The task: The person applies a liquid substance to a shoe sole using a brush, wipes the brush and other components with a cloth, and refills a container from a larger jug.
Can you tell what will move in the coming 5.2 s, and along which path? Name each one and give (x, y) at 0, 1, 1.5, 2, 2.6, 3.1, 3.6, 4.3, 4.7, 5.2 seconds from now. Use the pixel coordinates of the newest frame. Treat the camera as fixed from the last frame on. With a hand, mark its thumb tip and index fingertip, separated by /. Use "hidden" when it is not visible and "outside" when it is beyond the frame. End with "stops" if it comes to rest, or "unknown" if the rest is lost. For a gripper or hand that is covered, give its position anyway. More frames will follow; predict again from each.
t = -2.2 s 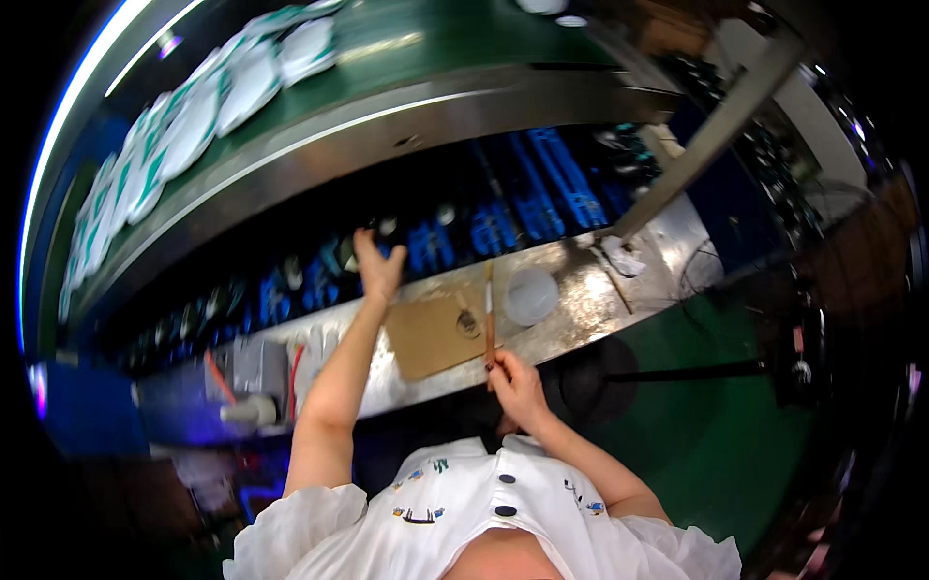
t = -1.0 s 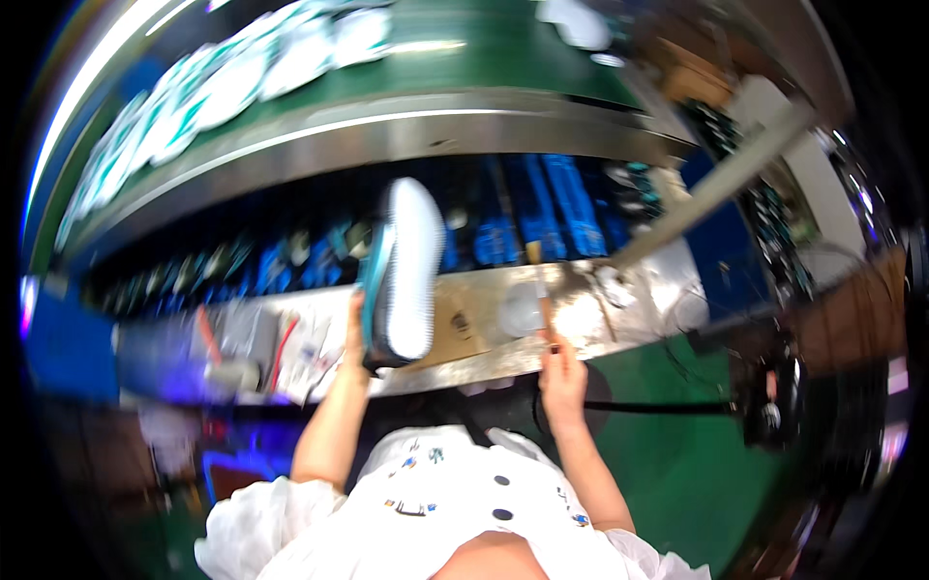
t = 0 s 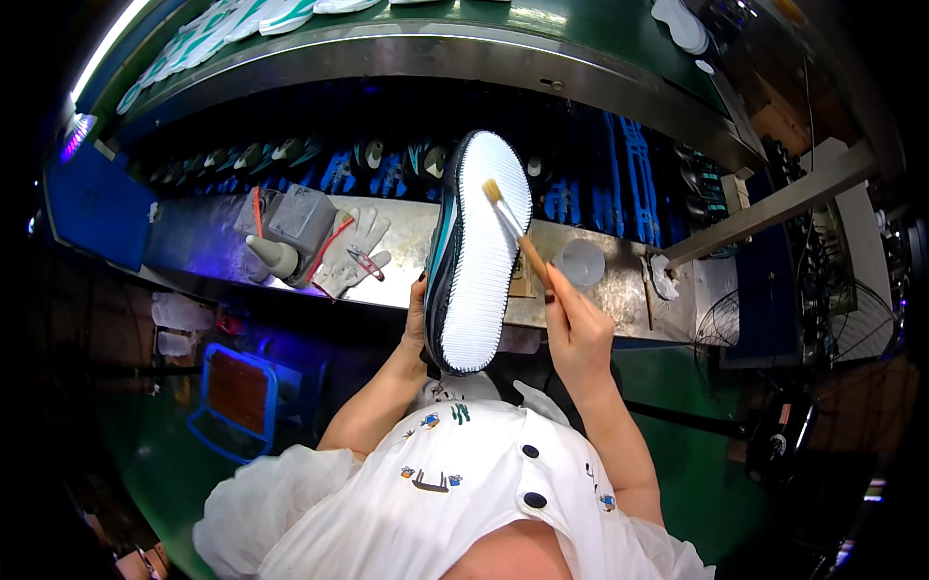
wooden-handled brush: (527, 244) (522, 257) (512, 301) (540, 284) (524, 285) (530, 308) (552, 298) (584, 312) (586, 341) (642, 361)
black and teal shoe with white underside: (476, 252) (478, 247) (468, 236) (463, 243) (461, 246) (452, 240) (466, 244) (474, 218) hidden hidden
left hand: (426, 272)/(472, 261) (425, 263)/(475, 254) (419, 256)/(470, 246) (413, 262)/(462, 249) (408, 265)/(455, 246) (407, 260)/(449, 242) (416, 262)/(457, 251) (467, 205)/(462, 202) (491, 148)/(468, 129) (579, 209)/(584, 201)
right hand: (555, 306)/(554, 276) (554, 322)/(547, 299) (557, 348)/(549, 327) (579, 338)/(576, 310) (596, 337)/(571, 312) (590, 341)/(581, 313) (603, 330)/(588, 314) (608, 354)/(602, 338) (600, 384)/(590, 377) (636, 403)/(630, 394)

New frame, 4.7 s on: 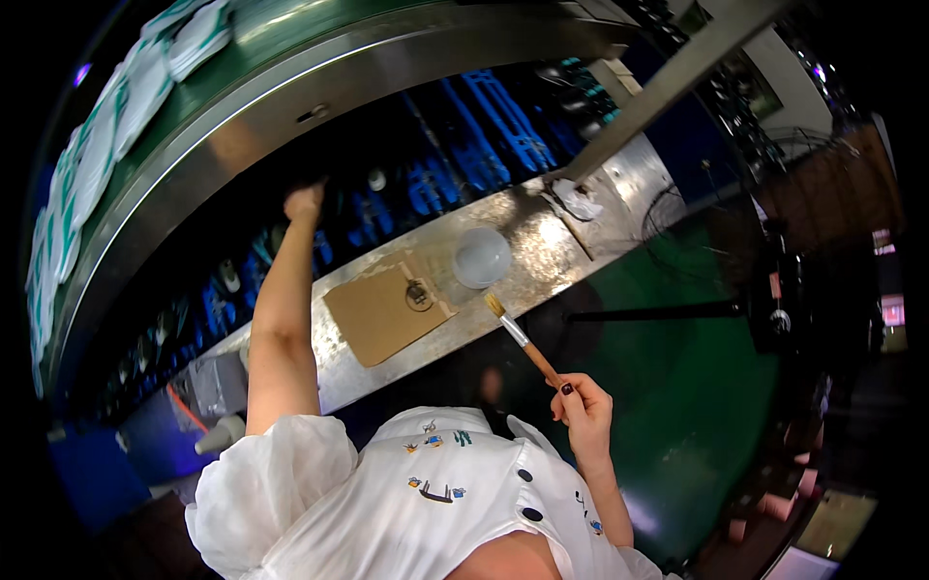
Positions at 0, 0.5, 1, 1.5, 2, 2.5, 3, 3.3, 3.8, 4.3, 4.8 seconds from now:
wooden-handled brush: (530, 348) (600, 320) (631, 347) (644, 316) (625, 304) (619, 315) (626, 328) (623, 335) (644, 338) (628, 334) (615, 342)
crumpled white cloth: (576, 200) (576, 200) (580, 206) (610, 209) (605, 254) (619, 276) (628, 302) (625, 306) (576, 285) (604, 297) (612, 304)
left hand: (331, 178)/(300, 173) (447, 204)/(447, 191) (568, 203)/(569, 199) (595, 214)/(596, 211) (587, 268)/(593, 249) (598, 275)/(603, 261) (614, 281)/(617, 282) (609, 284)/(612, 288) (545, 265)/(561, 269) (568, 282)/(590, 277) (594, 297)/(602, 291)
right hand: (566, 385)/(553, 381) (615, 366)/(604, 359) (640, 387)/(632, 380) (652, 361)/(645, 355) (639, 350)/(633, 342) (634, 358)/(639, 347) (645, 369)/(651, 359) (642, 376)/(647, 366) (658, 385)/(657, 376) (642, 377)/(651, 367) (635, 380)/(641, 369)

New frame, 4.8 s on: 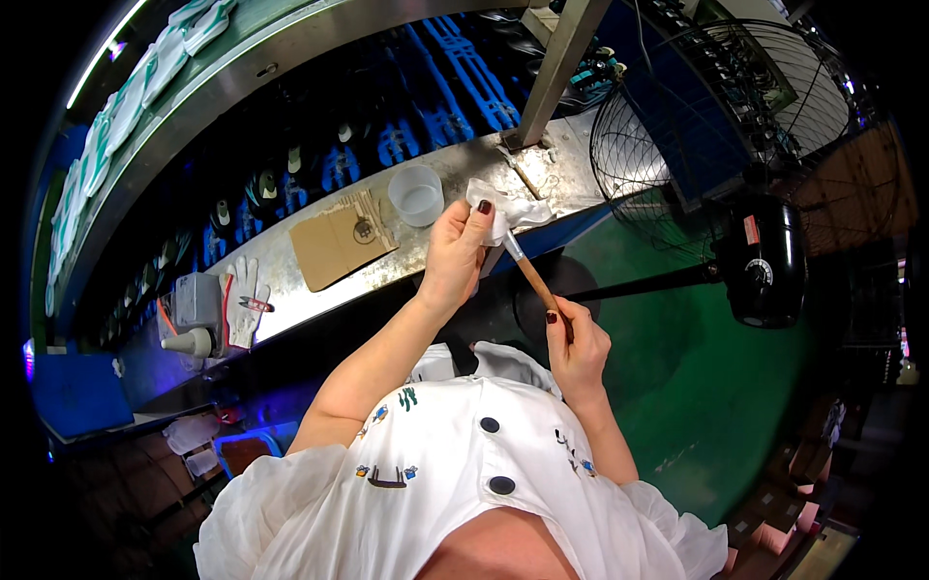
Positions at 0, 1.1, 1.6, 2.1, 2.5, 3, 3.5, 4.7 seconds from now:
wooden-handled brush: (525, 265) (536, 272) (502, 271) (491, 277) (502, 306) (528, 298) (534, 301) (605, 273)
crumpled white cloth: (504, 212) (467, 220) (449, 236) (451, 245) (473, 271) (476, 277) (497, 292) (565, 288)
left hand: (480, 202)/(498, 202) (438, 203)/(468, 207) (439, 223)/(461, 220) (436, 228)/(445, 231) (458, 258)/(465, 266) (450, 265)/(461, 264) (492, 274)/(502, 283) (551, 270)/(564, 279)
right hand: (553, 314)/(560, 301) (560, 322)/(563, 314) (537, 316)/(540, 305) (530, 319)/(533, 308) (535, 341)/(537, 331) (539, 337)/(544, 329) (538, 335)/(546, 324) (613, 306)/(617, 296)

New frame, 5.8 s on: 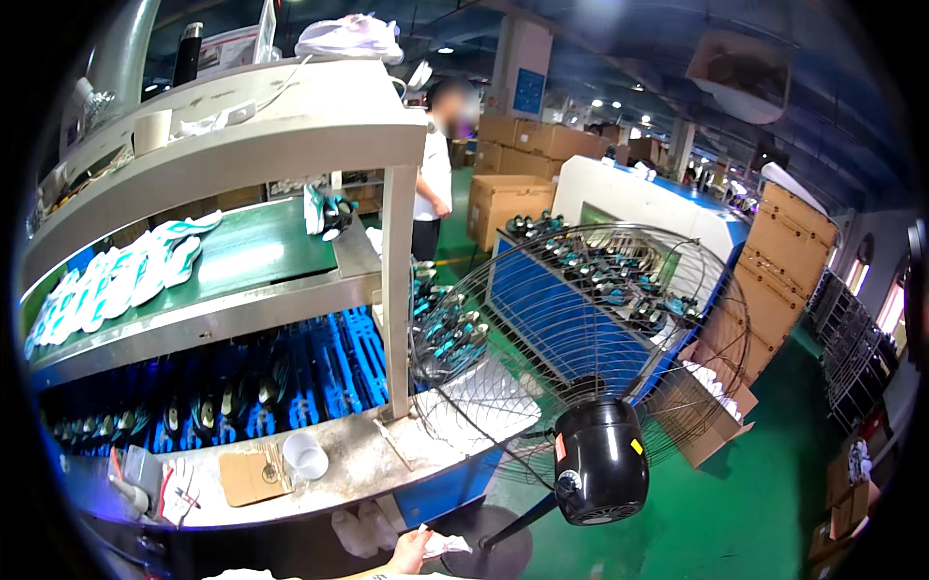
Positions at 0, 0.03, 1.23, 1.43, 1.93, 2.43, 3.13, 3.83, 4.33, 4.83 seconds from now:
wooden-handled brush: hidden hidden hidden hidden hidden hidden (471, 554) (394, 438) (386, 428) (418, 436)
crumpled white cloth: (444, 545) (440, 547) (435, 543) (431, 547) (429, 546) (420, 548) (389, 541) (335, 474) (346, 474) (369, 478)
left hand: (427, 530)/(437, 536) (424, 531)/(435, 537) (418, 529)/(428, 533) (413, 532)/(422, 537) (406, 533)/(417, 537) (401, 534)/(412, 540) (365, 530)/(376, 534) (301, 469)/(321, 463) (311, 472)/(339, 465) (329, 485)/(338, 478)

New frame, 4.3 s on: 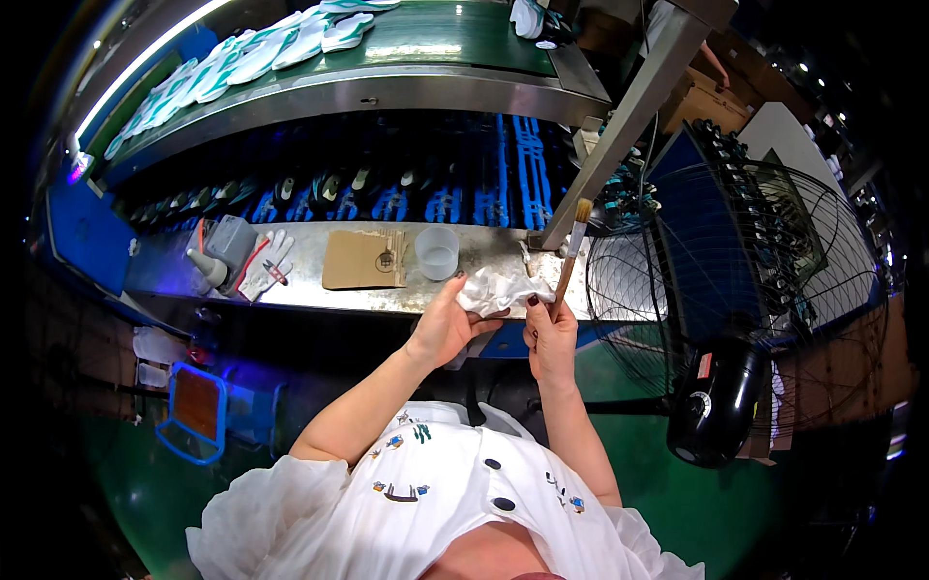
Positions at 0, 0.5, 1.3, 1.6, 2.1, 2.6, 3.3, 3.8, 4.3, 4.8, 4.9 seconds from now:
wooden-handled brush: (569, 261) (588, 284) (586, 293) (558, 299) (541, 311) (543, 322) (530, 326) (521, 332) (554, 326) (547, 319) (542, 320)
crumpled white cloth: (501, 291) (516, 304) (508, 298) (508, 315) (509, 329) (507, 328) (510, 340) (505, 348) (514, 351) (511, 340) (511, 342)
left hand: (463, 276)/(495, 279) (469, 296)/(482, 292) (486, 269)/(493, 271) (493, 286)/(500, 287) (496, 328)/(507, 331) (492, 332)/(500, 336) (495, 353)/(495, 350) (490, 351)/(488, 356) (492, 357)/(492, 360) (484, 339)/(484, 349) (485, 342)/(487, 353)
right hand: (532, 299)/(533, 301) (552, 316)/(552, 320) (560, 326)/(557, 318) (530, 333)/(527, 330) (526, 343)/(525, 344) (532, 351)/(535, 347) (523, 357)/(527, 355) (516, 362)/(520, 357) (535, 357)/(531, 365) (531, 348)/(530, 356) (526, 352)/(527, 357)

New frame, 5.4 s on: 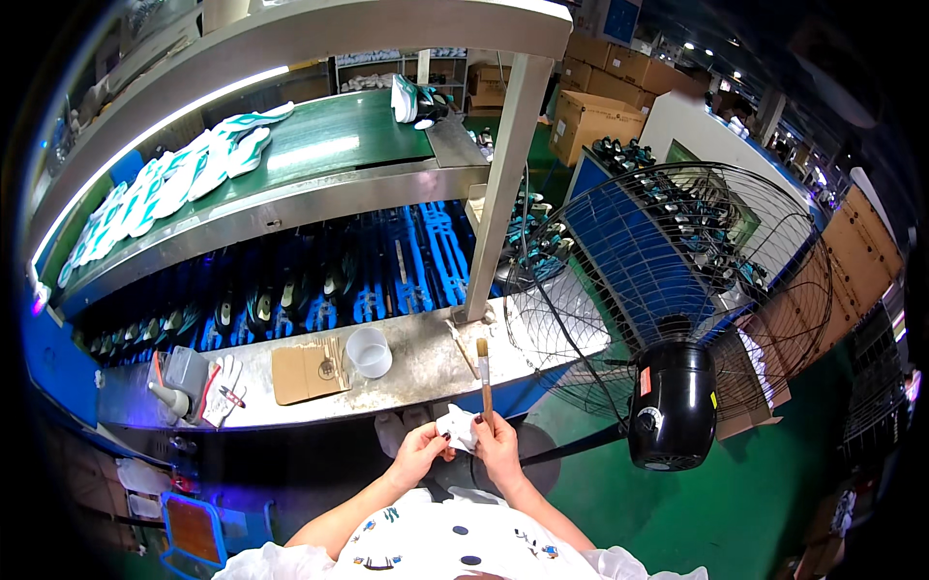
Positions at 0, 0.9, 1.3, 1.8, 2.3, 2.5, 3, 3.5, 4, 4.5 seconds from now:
wooden-handled brush: (486, 387) (480, 375) (477, 375) (478, 411) (450, 429) (449, 429) (454, 445) (452, 444) (470, 433) (479, 429)
crumpled white cloth: (459, 428) (445, 427) (451, 427) (413, 403) (415, 395) (422, 390) (423, 403) (409, 398) (399, 383) (416, 388)
left hand: (445, 437)/(454, 436) (414, 435)/(415, 440) (429, 436)/(435, 435) (395, 410)/(399, 407) (405, 406)/(408, 393) (412, 407)/(418, 392) (421, 423)/(424, 415) (414, 407)/(421, 407) (390, 394)/(398, 386) (406, 397)/(422, 390)
right hand: (476, 419)/(473, 427) (472, 408)/(470, 419) (468, 408)/(467, 416) (492, 435)/(484, 444) (473, 449)/(466, 461) (472, 451)/(465, 463) (480, 458)/(477, 476) (481, 463)/(477, 478) (494, 455)/(485, 471) (498, 452)/(489, 467)

